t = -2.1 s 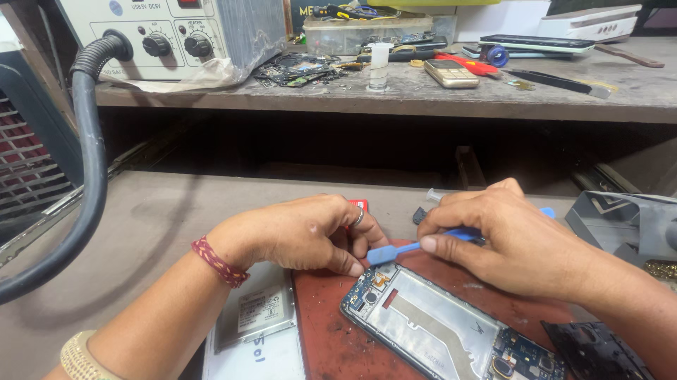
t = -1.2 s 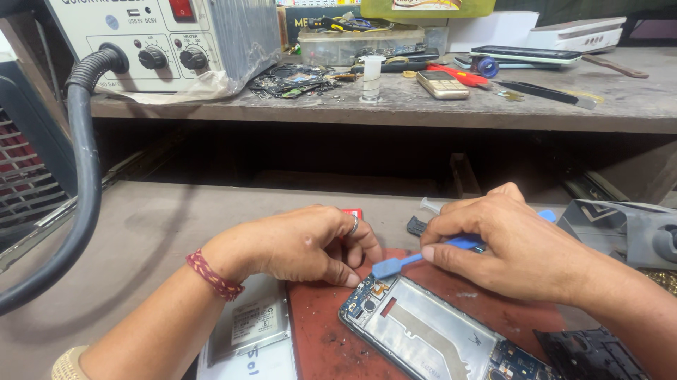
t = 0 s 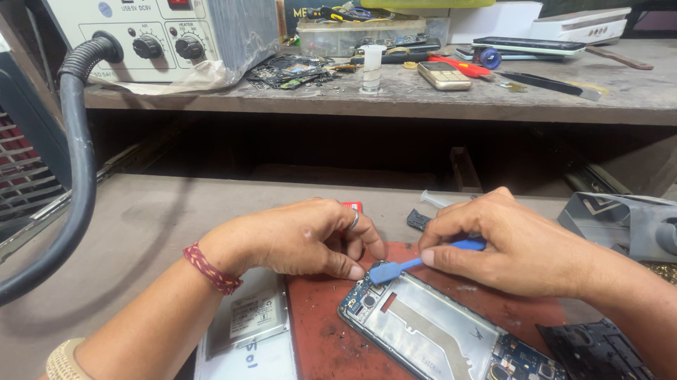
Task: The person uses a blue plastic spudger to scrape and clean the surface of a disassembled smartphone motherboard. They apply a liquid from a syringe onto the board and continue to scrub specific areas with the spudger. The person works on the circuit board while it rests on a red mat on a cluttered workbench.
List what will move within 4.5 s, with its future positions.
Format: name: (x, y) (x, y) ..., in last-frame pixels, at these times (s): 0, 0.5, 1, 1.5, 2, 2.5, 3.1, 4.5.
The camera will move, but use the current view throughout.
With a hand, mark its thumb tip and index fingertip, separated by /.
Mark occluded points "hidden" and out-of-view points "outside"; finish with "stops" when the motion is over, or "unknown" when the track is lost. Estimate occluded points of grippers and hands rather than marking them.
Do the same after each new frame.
blue plastic spudger brush: (457, 246) (459, 248) (446, 260) (444, 255) (438, 262) (430, 272) (422, 250) (410, 255)
right hand: (437, 262)/(431, 259) (429, 262)/(424, 258) (423, 278)/(423, 279) (417, 274)/(416, 270) (403, 286)/(412, 266) (404, 296)/(412, 283) (396, 276)/(388, 275) (384, 285)/(384, 278)

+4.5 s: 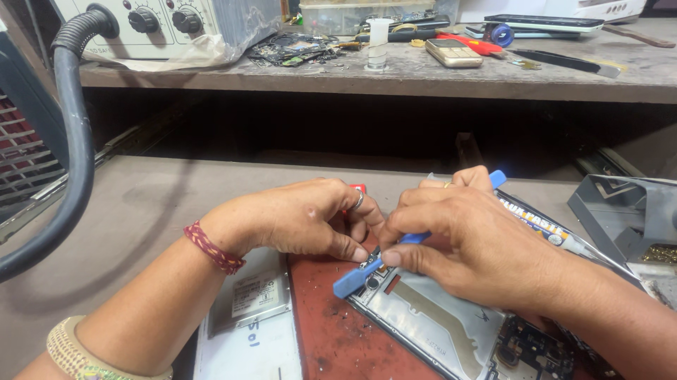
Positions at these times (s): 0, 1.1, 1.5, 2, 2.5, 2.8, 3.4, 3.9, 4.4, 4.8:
blue plastic spudger brush: (416, 236) (414, 239) (415, 233) (418, 232) (433, 218) (433, 216) (430, 229) (434, 228) (437, 226) (440, 219)
left hand: (362, 263)/(369, 249) (360, 261)/(370, 248) (362, 262)/(370, 246) (363, 263)/(361, 249) (361, 262)/(383, 249) (359, 267)/(386, 249) (361, 274)/(381, 250) (365, 273)/(382, 246) (364, 264)/(383, 246) (354, 247)/(381, 247)
right hand: (388, 267)/(389, 260) (392, 271)/(383, 257) (389, 260)/(384, 256) (387, 258)/(385, 252) (398, 238)/(400, 238) (398, 236)/(398, 236) (396, 255)/(393, 250) (404, 252)/(402, 247) (403, 251)/(399, 245) (407, 239)/(406, 239)

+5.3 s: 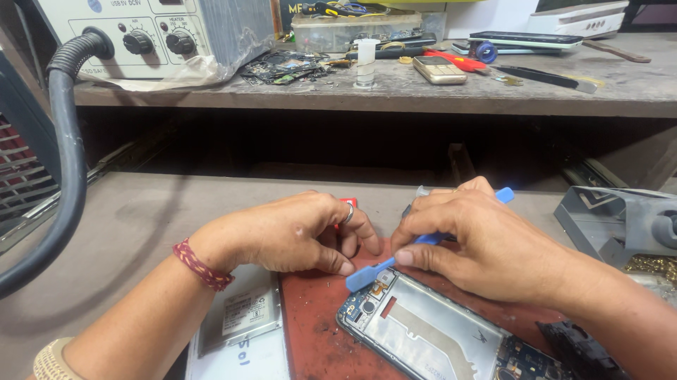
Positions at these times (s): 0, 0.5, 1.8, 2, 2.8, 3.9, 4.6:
blue plastic spudger brush: (427, 240) (441, 229) (463, 225) (465, 229) (457, 231) (447, 240) (440, 241)
left hand: (346, 277)/(371, 258) (350, 275)/(368, 263) (366, 284)/(366, 275) (366, 283)/(367, 274) (362, 279)/(370, 272) stops
right hand: (399, 264)/(394, 257) (411, 252)/(412, 244) (428, 244)/(425, 229) (435, 250)/(431, 236) (423, 254)/(419, 243) (417, 262)/(412, 256) (403, 263)/(400, 257)

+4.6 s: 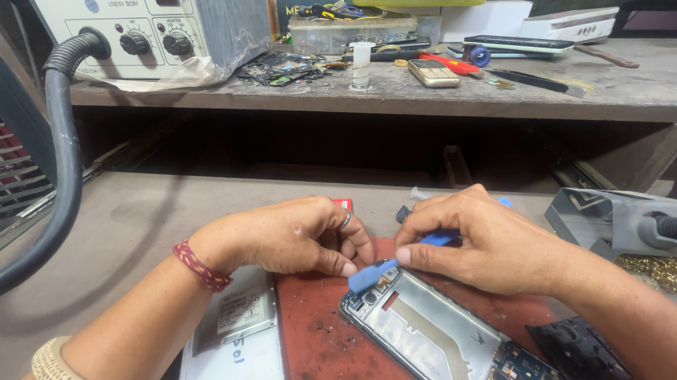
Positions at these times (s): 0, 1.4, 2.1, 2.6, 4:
blue plastic spudger brush: (435, 240) (412, 255) (428, 261) (428, 248) (458, 218)
disassembled smartphone with exposed motherboard: (449, 335) (450, 343) (451, 341) (445, 342) (456, 346)
left hand: (354, 280)/(367, 271) (361, 289)/(361, 275) (361, 288)/(357, 275) (360, 299)/(378, 271) (336, 341)/(384, 266)
right hand: (398, 262)/(395, 256) (383, 286)/(377, 277) (402, 289)/(401, 280) (401, 280)/(401, 272) (423, 238)/(424, 237)

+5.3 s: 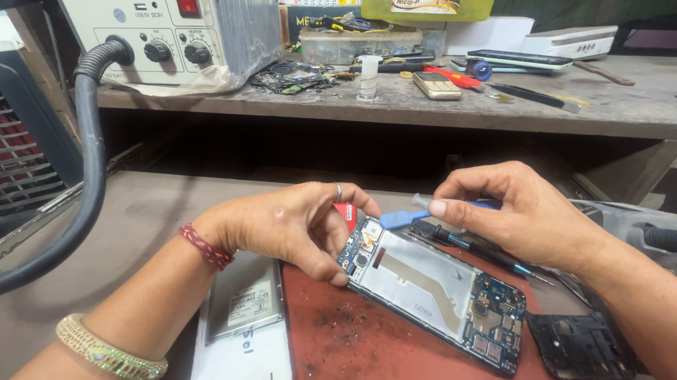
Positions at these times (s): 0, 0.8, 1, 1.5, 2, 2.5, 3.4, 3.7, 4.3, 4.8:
blue plastic spudger brush: (468, 207) (476, 206) (468, 206) (427, 221) (426, 225) (424, 226) (441, 230) (433, 227) (461, 232) (489, 235)
disassembled smartphone with exposed motherboard: (432, 291) (416, 283) (414, 257) (420, 264) (418, 261) (419, 262) (421, 262) (422, 262) (417, 265) (415, 264)
left hand: (335, 281)/(374, 226) (359, 215)/(372, 207) (356, 207)/(363, 204) (358, 216)/(369, 212) (359, 219)/(372, 220) (361, 221)/(375, 222) (360, 225)/(376, 227) (360, 227)/(375, 229) (365, 232)/(378, 225) (366, 238)/(378, 223)
right hand: (434, 211)/(434, 222) (437, 212)/(442, 224) (438, 216)/(440, 219) (400, 243)/(406, 235) (393, 248)/(397, 242) (385, 246)/(393, 242) (413, 260)/(412, 246) (405, 257)/(408, 245) (417, 259)/(423, 245) (449, 264)/(456, 258)

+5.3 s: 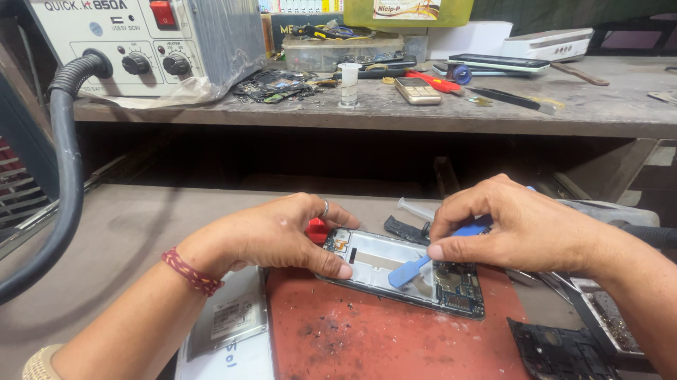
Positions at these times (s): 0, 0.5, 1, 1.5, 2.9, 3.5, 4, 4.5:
blue plastic spudger brush: (467, 232) (461, 239) (440, 243) (435, 239) (454, 231) (449, 237) (442, 240) (433, 241)
left hand: (345, 279)/(358, 232) (349, 276)/(356, 224) (355, 305)/(389, 244) (355, 296)/(391, 242) (362, 290)/(389, 242) stops
right hand: (431, 259)/(436, 254) (430, 265)/(432, 260) (401, 275)/(412, 266) (401, 278)/(412, 260) (419, 273)/(431, 254) (420, 274)/(423, 258) (412, 278)/(416, 258) (399, 278)/(407, 262)

